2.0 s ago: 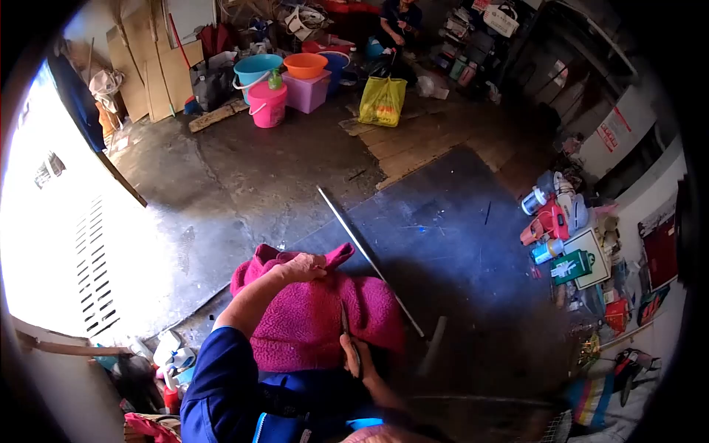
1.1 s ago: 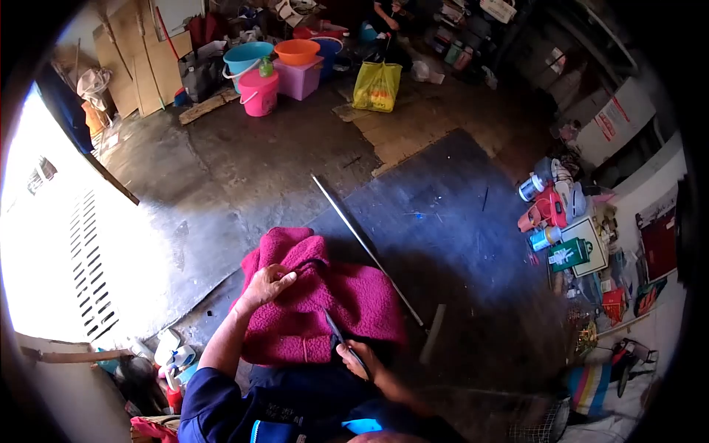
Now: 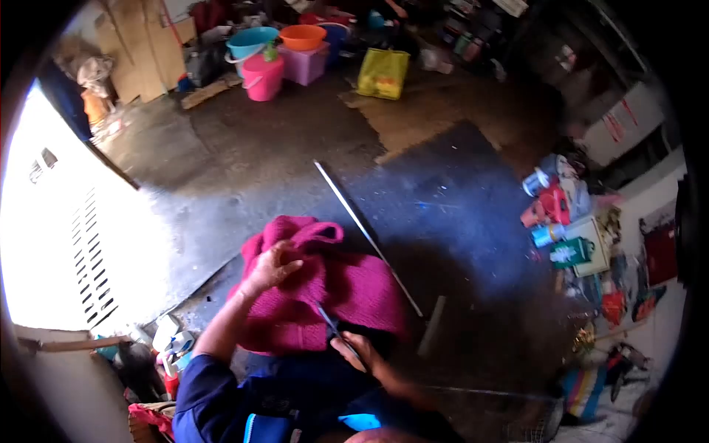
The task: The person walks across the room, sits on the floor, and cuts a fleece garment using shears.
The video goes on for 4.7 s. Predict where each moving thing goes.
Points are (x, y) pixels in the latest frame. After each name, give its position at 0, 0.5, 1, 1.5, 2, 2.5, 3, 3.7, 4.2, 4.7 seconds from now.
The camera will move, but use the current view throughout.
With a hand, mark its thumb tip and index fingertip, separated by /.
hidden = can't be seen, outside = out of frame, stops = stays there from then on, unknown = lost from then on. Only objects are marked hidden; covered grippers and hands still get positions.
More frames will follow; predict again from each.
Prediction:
magenta fleece garment: (319, 290) (324, 268) (309, 281) (313, 282) stops
black-handled shears: (338, 333) (344, 334) (338, 330) (340, 325) (348, 329) (343, 330) (338, 320) (339, 319) (338, 314) (343, 320)
left hand: (299, 261)/(292, 241) (323, 299)/(320, 278) (315, 329)/(318, 313) (320, 332)/(321, 309) (321, 323)/(325, 309) (325, 311)/(325, 305) (326, 314)/(326, 307) unknown
right hand: (334, 342)/(339, 347) (338, 339)/(339, 345) (334, 336)/(333, 343) (339, 327)/(331, 332) (348, 333)/(338, 341) (346, 330)/(334, 342) (335, 320)/(328, 328) (337, 318)/(332, 330) (337, 313)/(331, 325) (349, 315)/(334, 329)

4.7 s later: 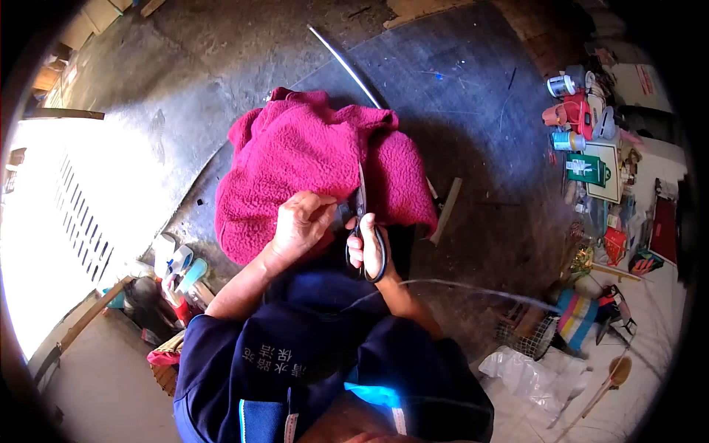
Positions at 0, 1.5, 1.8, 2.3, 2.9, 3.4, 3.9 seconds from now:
black-handled shears: (362, 217) (360, 209) (361, 204) (363, 201) (361, 185) (361, 180) (361, 175)
left hand: (330, 207)/(330, 202) (344, 206)/(345, 197) (343, 207)/(345, 198) (340, 208)/(343, 200) (340, 214)/(341, 206) (337, 216)/(339, 207) (334, 217)/(337, 208)
right hand: (371, 212)/(351, 228) (361, 207)/(349, 223) (366, 200)/(349, 217) (367, 195)/(352, 213) (357, 183)/(351, 203) (362, 176)/(355, 198) (358, 174)/(356, 193)

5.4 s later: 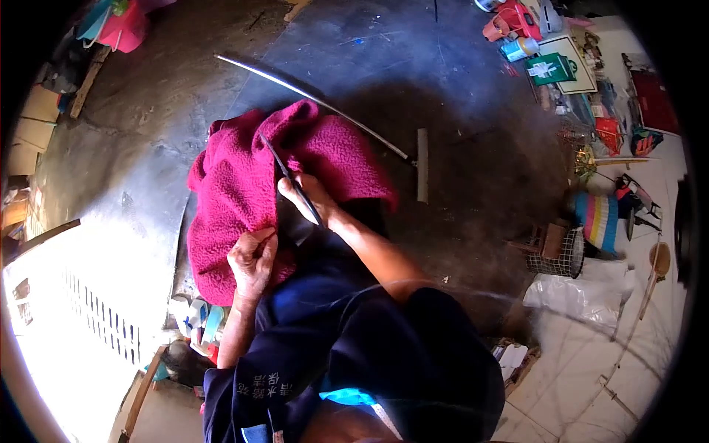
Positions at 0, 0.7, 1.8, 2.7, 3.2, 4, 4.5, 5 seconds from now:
magenta fleece garment: (264, 179) (261, 180) (104, 115) (119, 176) (95, 141) (73, 181) (42, 301) (87, 89)
black-handled shears: (291, 179) (288, 163) hidden hidden hidden hidden hidden hidden
right hand: (278, 181)/(293, 197) (284, 164)/(286, 184) unknown

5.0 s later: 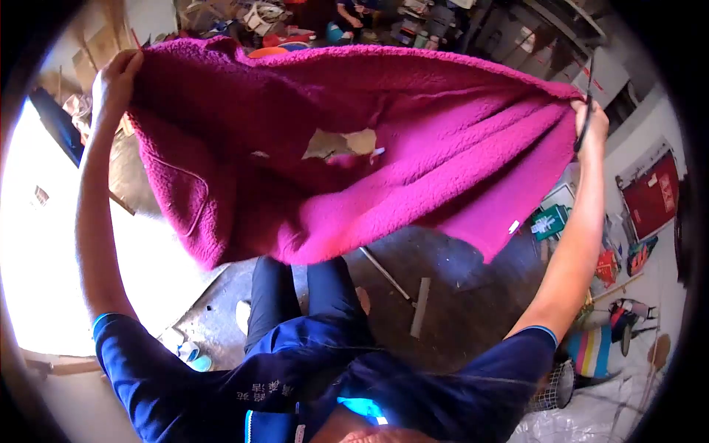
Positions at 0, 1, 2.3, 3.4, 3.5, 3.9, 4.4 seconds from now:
magenta fleece garment: (330, 161) (321, 187) (257, 201) (266, 260) (272, 261) (284, 258) (286, 246)
black-handled shears: (587, 105) (507, 116) (461, 141) (355, 250) (355, 242) (354, 233) (378, 231)
left hand: (140, 56)/(137, 54) (163, 124)/(161, 127) (116, 194)/(115, 193) (236, 214)/(235, 206) (247, 214)/(248, 207) (283, 223)/(277, 211) (272, 212)/(270, 211)
right hand: (574, 100)/(576, 99) (497, 119)/(503, 118) (448, 148)/(451, 139) (345, 255)/(356, 248) (346, 247)/(358, 241) (346, 240)/(351, 235) (371, 237)/(375, 232)

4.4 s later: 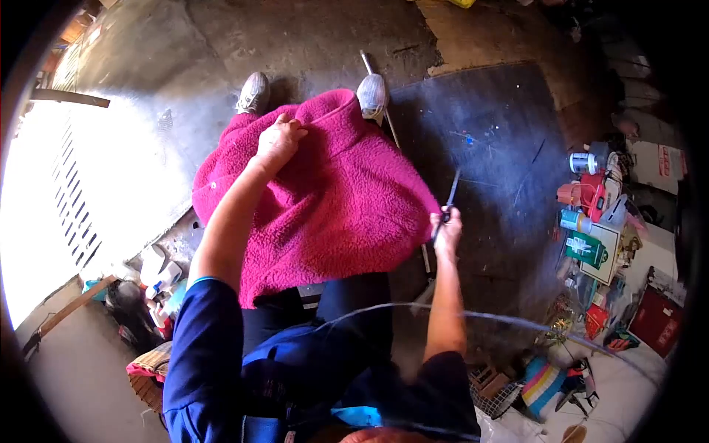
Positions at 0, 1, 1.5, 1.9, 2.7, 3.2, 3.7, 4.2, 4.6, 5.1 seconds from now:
magenta fleece garment: (312, 194) (316, 216) (314, 225) (311, 226) (308, 227) (303, 225) stops
black-handled shears: (448, 210) (415, 262) (430, 299) (424, 304) (373, 331) (369, 334) (367, 326) (368, 327) (367, 328) (369, 317)
left hand: (303, 134)/(299, 131) (327, 271)/(337, 268) (331, 290)/(335, 287) (338, 292)/(337, 286) (352, 295)/(353, 294) (354, 292)/(357, 293) (357, 296)/(358, 295) (356, 296)/(356, 295) (353, 288)/(355, 288) (355, 292)/(356, 296)
right hand: (435, 214)/(443, 210) (402, 260)/(406, 258) (409, 299)/(421, 293) (410, 303)/(412, 302) (373, 334)/(362, 338) (366, 338)/(363, 349) (363, 332)/(356, 335) (363, 332)/(360, 335) (361, 333)/(360, 341) (360, 323)/(360, 324)

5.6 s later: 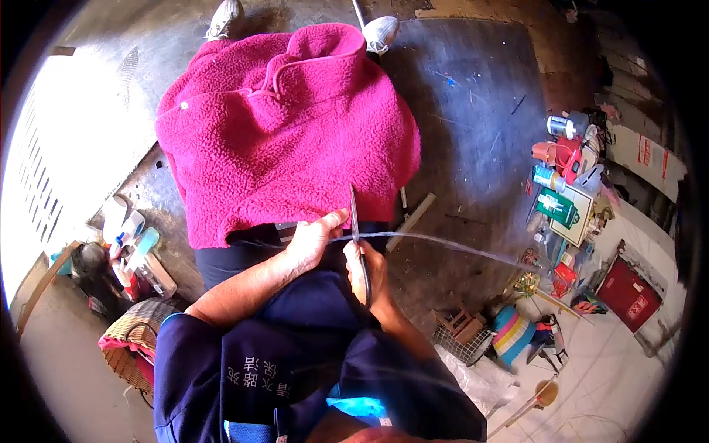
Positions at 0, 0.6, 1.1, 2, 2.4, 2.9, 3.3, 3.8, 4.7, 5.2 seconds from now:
black-handled shears: (358, 241) (358, 228) (356, 226) (352, 226) (355, 220) (360, 227) (356, 212) (354, 214) (358, 203) (353, 205)
left hand: (342, 212)/(344, 216) (342, 215)/(346, 214) (342, 217)/(346, 215) (331, 170)/(335, 168) (342, 177)/(346, 176) (339, 177)/(343, 177) (342, 184)/(349, 185) (338, 186)/(345, 191) (336, 193)/(346, 204) (342, 162)/(347, 166)
right hand: (351, 247)/(348, 254) (349, 228)/(351, 230) (348, 229)/(349, 228) (345, 227)/(350, 239) (348, 223)/(345, 232) (355, 238)/(347, 233) (345, 214)/(342, 218) (347, 216)/(346, 227) (351, 201)/(345, 213) (344, 204)/(342, 204)

